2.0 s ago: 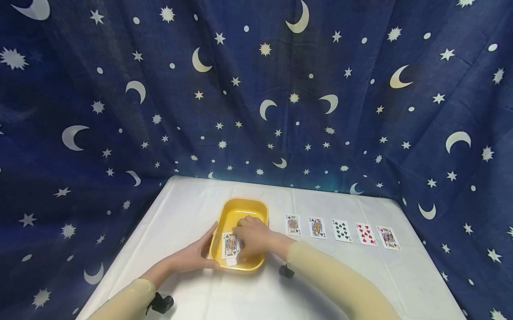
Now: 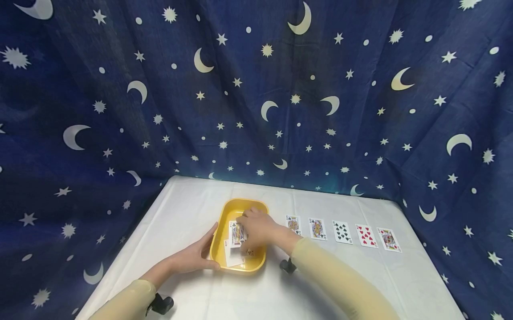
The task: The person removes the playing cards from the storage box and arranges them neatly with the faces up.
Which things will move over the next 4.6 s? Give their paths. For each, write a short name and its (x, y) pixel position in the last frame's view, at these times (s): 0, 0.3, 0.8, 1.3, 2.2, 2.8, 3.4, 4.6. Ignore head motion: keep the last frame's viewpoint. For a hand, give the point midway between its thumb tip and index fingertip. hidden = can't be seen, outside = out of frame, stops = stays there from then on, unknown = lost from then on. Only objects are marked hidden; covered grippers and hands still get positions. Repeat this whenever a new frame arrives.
king playing card: (237, 234) (246, 224) (272, 219) (299, 226) (321, 254) (322, 259) (322, 260) (323, 255)
right hand: (239, 237) (248, 228) (273, 222) (301, 228) (324, 256) (326, 262) (326, 264) (317, 250)

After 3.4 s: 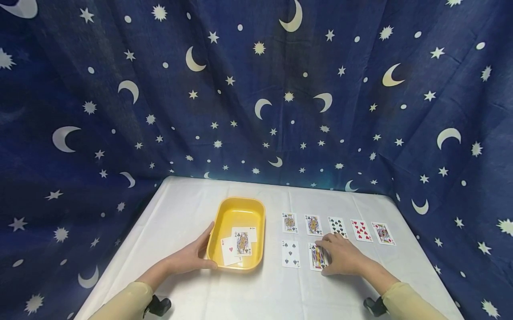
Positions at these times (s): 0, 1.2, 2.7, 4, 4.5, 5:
right hand: (322, 260) (313, 246) (250, 235) (242, 247) (244, 247) (246, 248)

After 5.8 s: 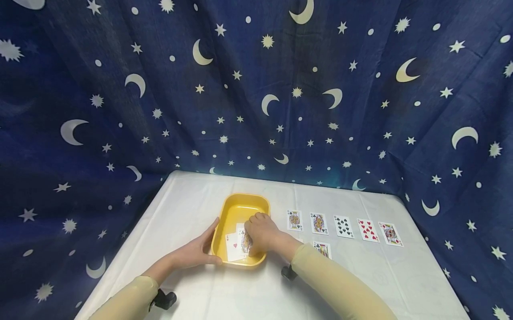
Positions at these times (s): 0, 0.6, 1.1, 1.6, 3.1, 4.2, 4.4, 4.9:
queen of clubs playing card: (245, 239) (244, 239) (245, 239) (252, 230) (346, 245) (350, 257) stops
right hand: (251, 247) (252, 248) (250, 246) (253, 234) (349, 248) (355, 263) stops

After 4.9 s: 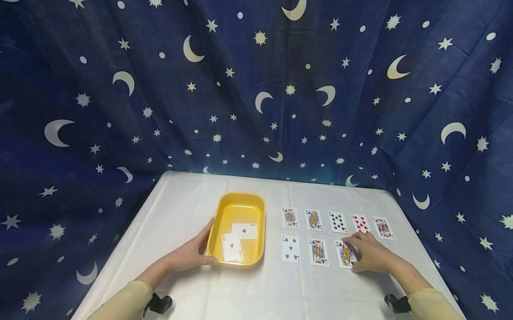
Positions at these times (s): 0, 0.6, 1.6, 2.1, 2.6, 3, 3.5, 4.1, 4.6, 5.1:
ace of hearts playing card: (232, 246) (232, 246) (232, 246) (232, 246) (232, 246) (232, 246) (231, 246) (232, 247) (232, 245) (237, 234)
right hand: (350, 259) (350, 258) (291, 222) (257, 227) (242, 241) (238, 248) (237, 250) (237, 250) (238, 249) (243, 236)

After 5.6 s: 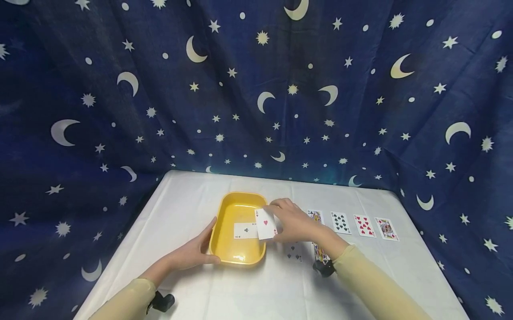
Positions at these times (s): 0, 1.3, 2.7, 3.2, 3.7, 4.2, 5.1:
ace of hearts playing card: (265, 223) (360, 237) (375, 257) stops
right hand: (269, 224) (366, 240) (383, 260) (384, 261) (379, 253) (328, 222) (254, 220)

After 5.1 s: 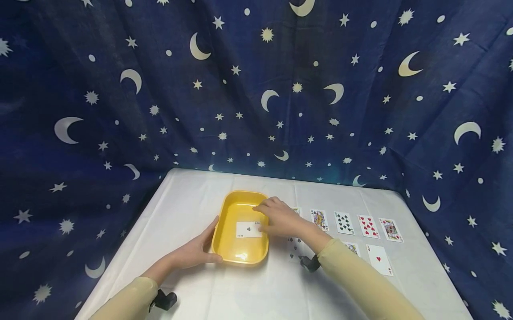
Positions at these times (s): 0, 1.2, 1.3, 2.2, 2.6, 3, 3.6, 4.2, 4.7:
right hand: (257, 220) (242, 239) (241, 241) (246, 241) (245, 237) stops

